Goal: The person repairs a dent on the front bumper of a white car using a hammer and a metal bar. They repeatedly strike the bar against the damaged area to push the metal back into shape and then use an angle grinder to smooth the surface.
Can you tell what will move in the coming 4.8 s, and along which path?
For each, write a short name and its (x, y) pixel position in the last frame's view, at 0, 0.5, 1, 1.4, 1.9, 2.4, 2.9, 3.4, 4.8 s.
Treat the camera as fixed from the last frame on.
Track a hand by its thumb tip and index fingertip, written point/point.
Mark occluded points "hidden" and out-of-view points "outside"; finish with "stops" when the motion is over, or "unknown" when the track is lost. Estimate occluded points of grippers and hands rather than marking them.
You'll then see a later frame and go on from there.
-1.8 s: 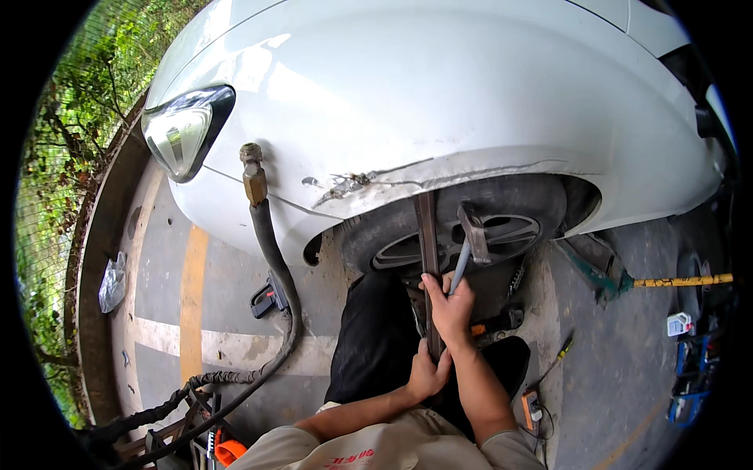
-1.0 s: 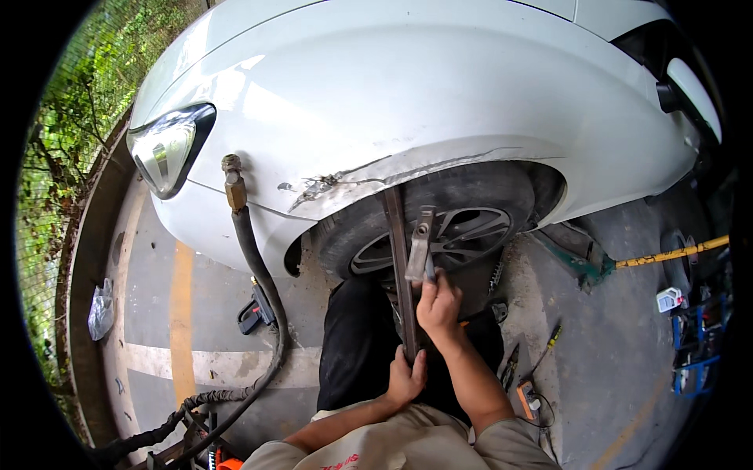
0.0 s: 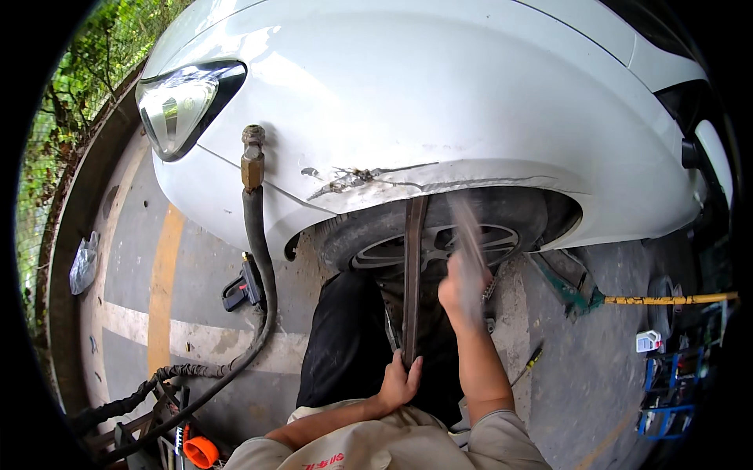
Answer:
steel hammer with gray handle: (468, 253) (457, 238) (499, 246) (477, 262) (486, 288) (484, 306) (461, 228) (495, 271) (455, 240)
right hand: (461, 264)/(454, 272) (451, 256)/(451, 253) (473, 271)/(458, 279) (459, 272)/(453, 277) (460, 279)/(455, 285) (462, 267)/(457, 270) (456, 249)/(450, 255) (464, 257)/(455, 263) (445, 254)/(444, 260)

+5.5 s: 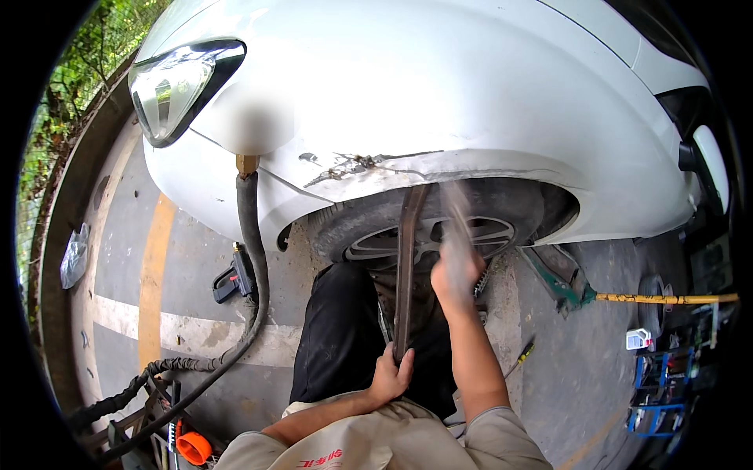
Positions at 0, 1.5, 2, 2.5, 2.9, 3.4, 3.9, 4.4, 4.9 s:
steel hammer with gray handle: (458, 235) (450, 269) (443, 252) (459, 255) (464, 232) (444, 250) (413, 240) (427, 290) (513, 295)
long bent metal pry bar: (404, 277) (404, 279) (424, 288) (409, 303) (401, 306) (409, 287) (409, 290) (413, 271) (427, 280)
left hand: (412, 352)/(405, 355) (416, 347)/(410, 348) (424, 369)/(420, 371) (414, 383)/(408, 389) (418, 376)/(414, 385) (418, 361)/(412, 367) (427, 343)/(421, 352) (424, 347)/(418, 347) (436, 349)/(428, 346)
right hand: (446, 258)/(447, 262) (437, 264)/(433, 263) (434, 271)/(431, 268) (404, 278)/(424, 294) (398, 269)/(419, 286) (407, 263)/(420, 280) (406, 250)/(407, 251) (417, 269)/(437, 272) (459, 292)/(453, 258)

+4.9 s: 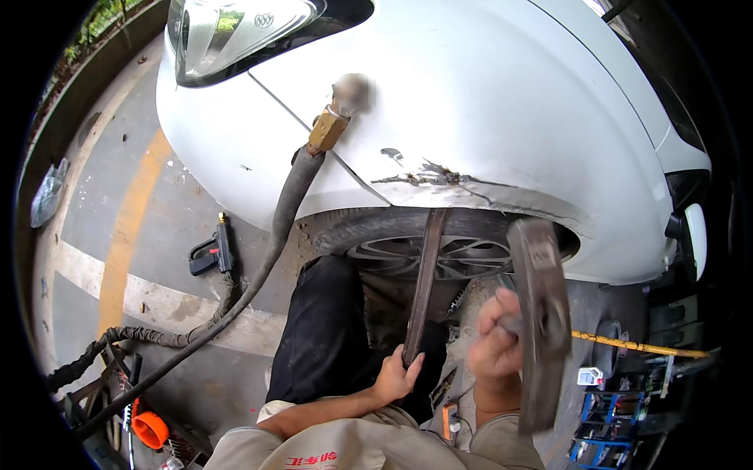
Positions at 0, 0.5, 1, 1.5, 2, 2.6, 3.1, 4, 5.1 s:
steel hammer with gray handle: (541, 320) (515, 223) (546, 250) (467, 220) (518, 241) (486, 211) (505, 206) (384, 284) (437, 279)
long bent metal pry bar: (422, 289) (429, 295) (425, 297) (420, 292) (423, 286) (419, 291) (415, 283) (389, 272) (381, 282)
left hand: (422, 357)/(413, 353) (426, 359)/(415, 359) (425, 359)/(415, 358) (422, 356)/(413, 357) (422, 356)/(414, 355) (420, 356)/(411, 357) (412, 356)/(403, 358) (397, 352)/(391, 355) (389, 354)/(381, 358)
right hand: (496, 311)/(491, 279) (501, 272)/(490, 250) (503, 271)/(491, 250) (470, 268)/(479, 250) (481, 273)/(485, 254) (489, 261)/(487, 241) (495, 255)/(490, 239) (416, 277)/(432, 278) (450, 286)/(445, 290)

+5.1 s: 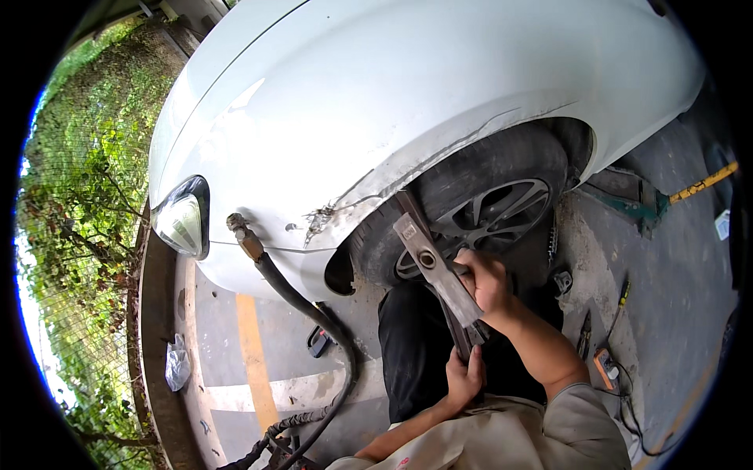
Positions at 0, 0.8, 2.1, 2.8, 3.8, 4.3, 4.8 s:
steel hammer with gray handle: (437, 268) (406, 256) (489, 247) (495, 244) (498, 234) (447, 211) (505, 220)
long bent metal pry bar: (440, 284) (443, 272) (465, 275) (466, 275) (451, 275) (450, 271) (456, 268)
left hand: (478, 344)/(476, 351) (481, 343)/(477, 349) (494, 344)/(492, 349) (493, 340)/(490, 343) (489, 344)/(486, 348) (490, 339)/(486, 341) (495, 337)/(489, 342)
right hand: (449, 269)/(459, 271) (425, 258)/(446, 252) (484, 264)/(484, 266) (475, 260)/(475, 261) (474, 242)/(473, 243) (460, 236)/(468, 239) (480, 242)/(481, 244)

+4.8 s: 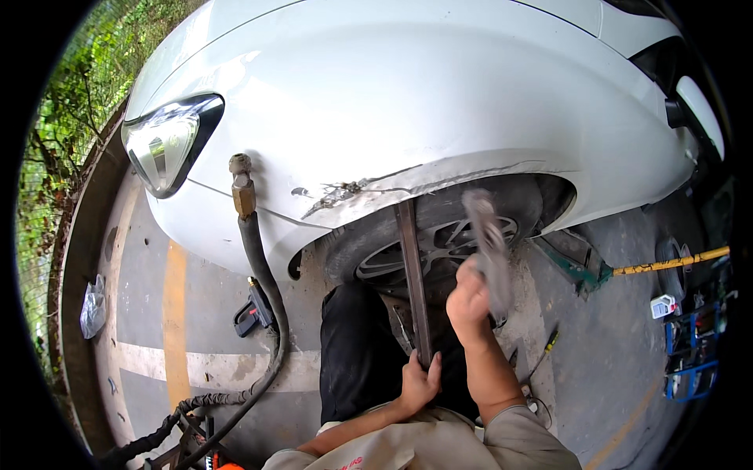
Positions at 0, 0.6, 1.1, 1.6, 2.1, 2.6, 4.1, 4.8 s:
steel hammer with gray handle: (491, 251) (449, 227) (414, 236) (457, 240) (488, 247) (499, 239) (498, 223) (459, 238)
long bent metal pry bar: (414, 283) (415, 287) (397, 294) (384, 285) (429, 271) (452, 274) (443, 270) (455, 291)
left hand: (441, 356)/(432, 360) (440, 358)/(432, 360) (428, 356)/(422, 359) (412, 368)/(407, 372) (447, 359)/(440, 363) (472, 363)/(465, 367) (473, 349)/(463, 352) (478, 350)/(468, 351)
right hand: (463, 265)/(461, 267) (449, 252)/(451, 258) (426, 252)/(433, 259) (448, 263)/(440, 271) (478, 278)/(460, 296) (461, 267)/(474, 271) (492, 247)/(490, 243) (462, 243)/(479, 247)

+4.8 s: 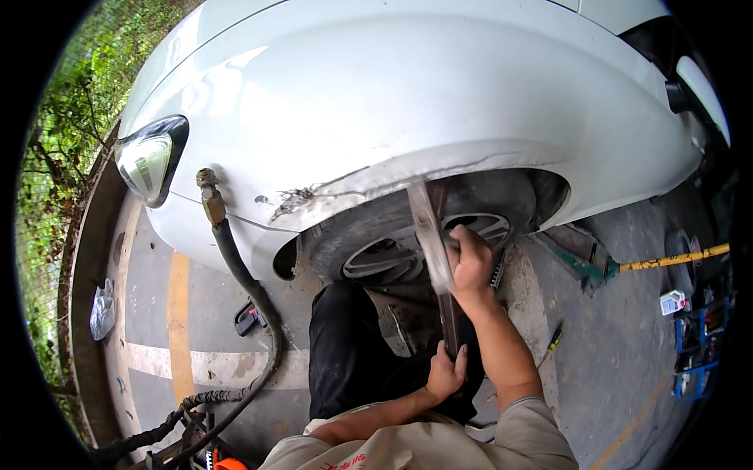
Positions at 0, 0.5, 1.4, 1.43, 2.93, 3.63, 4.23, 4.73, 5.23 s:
steel hammer with gray handle: (431, 235) (416, 286) (452, 223) (455, 218) (473, 324) (429, 340) (417, 217) (446, 251) (449, 249)
long bent metal pry bar: (442, 288) (437, 265) (425, 266) (425, 265) (415, 267) (405, 258) (409, 285) (436, 274) (454, 272)
left hand: (467, 349)/(456, 350) (463, 347)/(454, 345) (459, 349)/(452, 345) (458, 348)/(451, 344) (451, 355)/(441, 343) (446, 354)/(434, 340) (443, 353)/(434, 350) (457, 363)/(445, 367) (481, 354)/(470, 359)
right hand: (433, 240)/(453, 243) (418, 289)/(442, 269) (455, 235)/(462, 245) (457, 236)/(462, 246) (466, 256)/(467, 263) (454, 289)/(458, 279) (427, 242)/(439, 248) (426, 285)/(441, 287) (448, 283)/(457, 281)

